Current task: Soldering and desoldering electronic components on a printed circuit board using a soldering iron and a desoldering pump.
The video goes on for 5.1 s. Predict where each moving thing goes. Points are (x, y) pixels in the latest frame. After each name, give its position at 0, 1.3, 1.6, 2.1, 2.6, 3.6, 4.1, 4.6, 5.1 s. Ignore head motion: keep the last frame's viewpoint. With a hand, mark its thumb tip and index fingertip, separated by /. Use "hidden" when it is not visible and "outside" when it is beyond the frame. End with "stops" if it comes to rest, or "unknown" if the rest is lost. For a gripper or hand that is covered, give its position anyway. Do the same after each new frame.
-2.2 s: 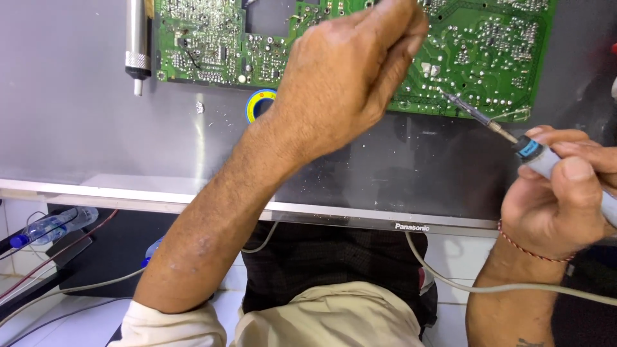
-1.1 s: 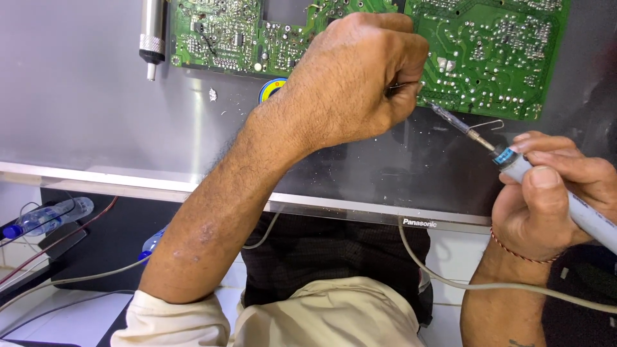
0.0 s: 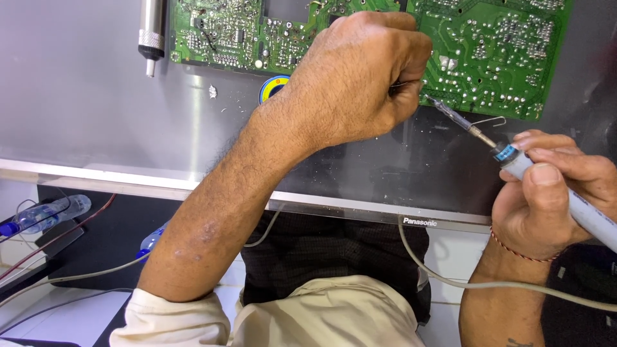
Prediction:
grey-blue soldering iron: (518, 163) (517, 163) (516, 163) (517, 163) (518, 164) (530, 178) (523, 174) (515, 168) (512, 168)
left hand: (389, 86)/(389, 90) (398, 86)/(394, 88) (396, 84)/(393, 88) (396, 84)/(392, 90) (398, 79)/(391, 85) (421, 50)/(401, 59) (414, 47)/(403, 53) (412, 52)/(394, 63) (413, 56)/(394, 64)
right hand: (536, 170)/(541, 165) (535, 171)/(542, 166) (533, 168)/(541, 163) (536, 171)/(543, 166) (538, 171)/(545, 166) (518, 209)/(558, 179) (531, 185)/(545, 178) (522, 179)/(536, 171) (517, 181)/(538, 169)

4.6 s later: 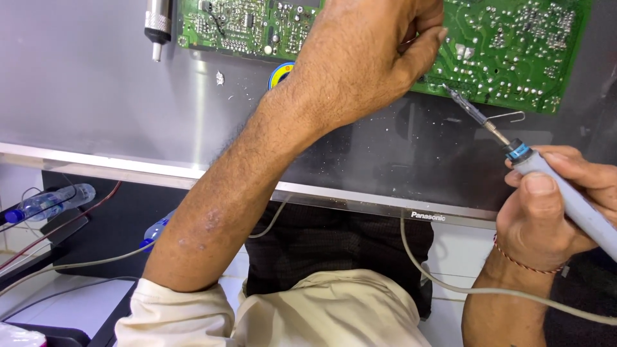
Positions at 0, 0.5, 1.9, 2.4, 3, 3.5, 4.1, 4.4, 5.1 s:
grey-blue soldering iron: (529, 163) (526, 163) (526, 162) (523, 160) (589, 154) outside (615, 102) outside outside
square green circuit board: (503, 39) (503, 39) (503, 39) (503, 39) (503, 39) (503, 39) (503, 39) (503, 39) (520, 3)
green circuit board with cutout: (282, 21) (282, 21) (282, 21) (282, 21) (282, 21) (282, 21) (282, 21) (282, 21) outside
left hand: (428, 38)/(409, 49) (430, 42)/(409, 51) (423, 41)/(411, 48) (421, 42)/(414, 47) (421, 41)/(408, 45) (446, 19)/(423, 33) outside outside outside
right hand: (537, 174)/(551, 166) (531, 176)/(553, 164) (530, 173)/(552, 163) (527, 171)/(549, 161) (600, 173)/(606, 148) outside outside outside outside

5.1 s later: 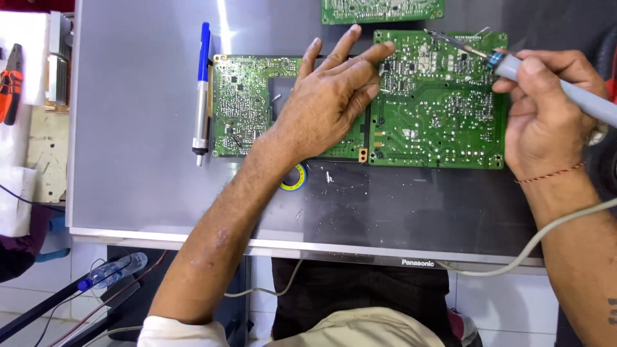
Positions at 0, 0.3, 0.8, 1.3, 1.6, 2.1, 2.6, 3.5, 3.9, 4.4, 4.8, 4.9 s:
grey-blue soldering iron: (511, 67) (509, 70) (576, 129) (539, 177) (537, 178) (531, 182) (568, 161) (512, 176) stops
thin solder wire: (384, 91) (392, 89) (407, 85) (417, 117) (413, 109) (392, 107) (369, 105) (389, 127) stops
left hand: (375, 87)/(372, 92) (380, 88)/(392, 61) (401, 81)/(390, 82) (411, 114)/(409, 104) (409, 106)/(399, 105) (384, 96)/(388, 96) (369, 105)/(364, 111) (377, 126)/(367, 137) stops
right hand: (526, 64)/(526, 61) (522, 64)/(523, 62) (606, 141)/(600, 123) (557, 189)/(560, 173) (558, 194)/(562, 175) (551, 199)/(551, 179) (596, 158)/(575, 155) (528, 188)/(530, 170) stops

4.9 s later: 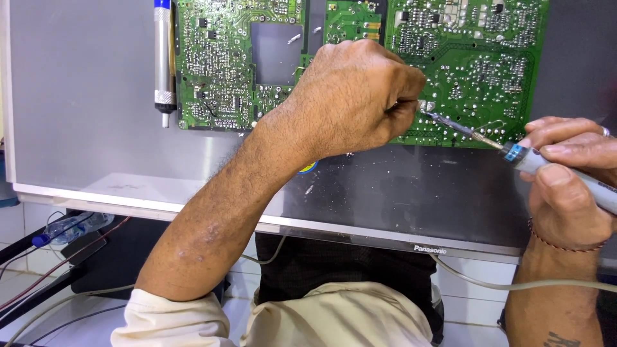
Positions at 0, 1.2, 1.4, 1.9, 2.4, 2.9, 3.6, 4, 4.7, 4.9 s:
left hand: (392, 101)/(382, 111) (400, 99)/(388, 112) (400, 101)/(392, 111) (398, 105)/(391, 110) (401, 102)/(397, 108) (404, 101)/(399, 105) stops

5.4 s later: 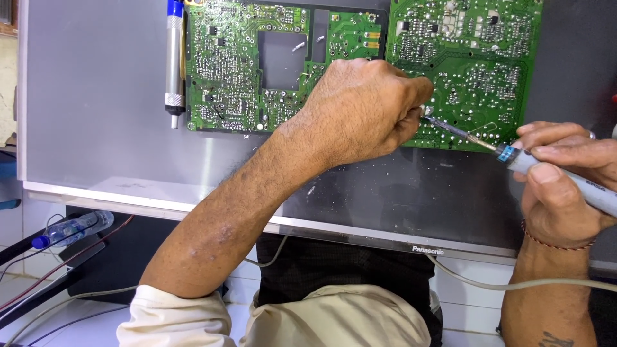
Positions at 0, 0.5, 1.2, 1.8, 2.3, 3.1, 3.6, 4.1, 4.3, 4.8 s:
thin solder wire: (418, 109) (415, 110) (416, 110) (415, 109) (416, 108) (414, 107) (411, 97) (420, 60) (422, 60) (411, 51)
left hand: (404, 106)/(396, 112) (398, 111)/(393, 115) (397, 112)/(395, 116) (400, 110)/(394, 114) (397, 112)/(391, 117) (397, 110)/(392, 115) (390, 101)/(388, 109) (420, 63)/(409, 58) (426, 64)/(407, 56) (413, 54)/(402, 51)

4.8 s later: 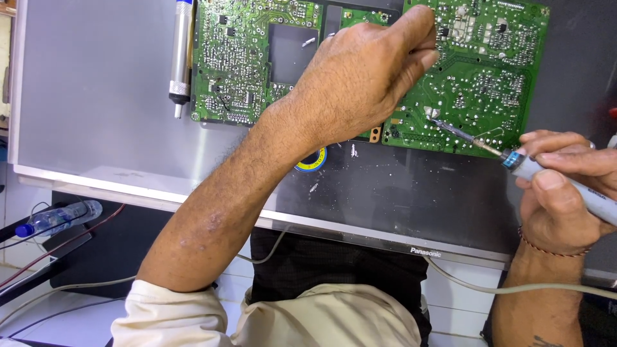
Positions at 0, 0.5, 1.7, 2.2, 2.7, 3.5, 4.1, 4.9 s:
grey-blue soldering iron: (526, 167) (527, 167) (527, 166) (527, 166) (525, 165) (526, 166) (528, 165) (535, 192)
thin solder wire: (428, 51) (436, 69) (391, 49) (426, 41) (424, 50) (422, 62) (422, 79) (403, 101)
left hand: (430, 54)/(419, 51) (445, 75)/(400, 66) (385, 58)/(396, 53) (423, 46)/(388, 65) (429, 34)/outside (402, 67)/(402, 72) (391, 85)/(403, 89) (379, 102)/(386, 111)
right hand: (540, 180)/(550, 162) (542, 180)/(551, 160) (543, 180)/(549, 160) (542, 179)/(548, 161) (540, 179)/(549, 161) (540, 178)/(552, 160) (543, 178)/(553, 161) (556, 214)/(560, 192)

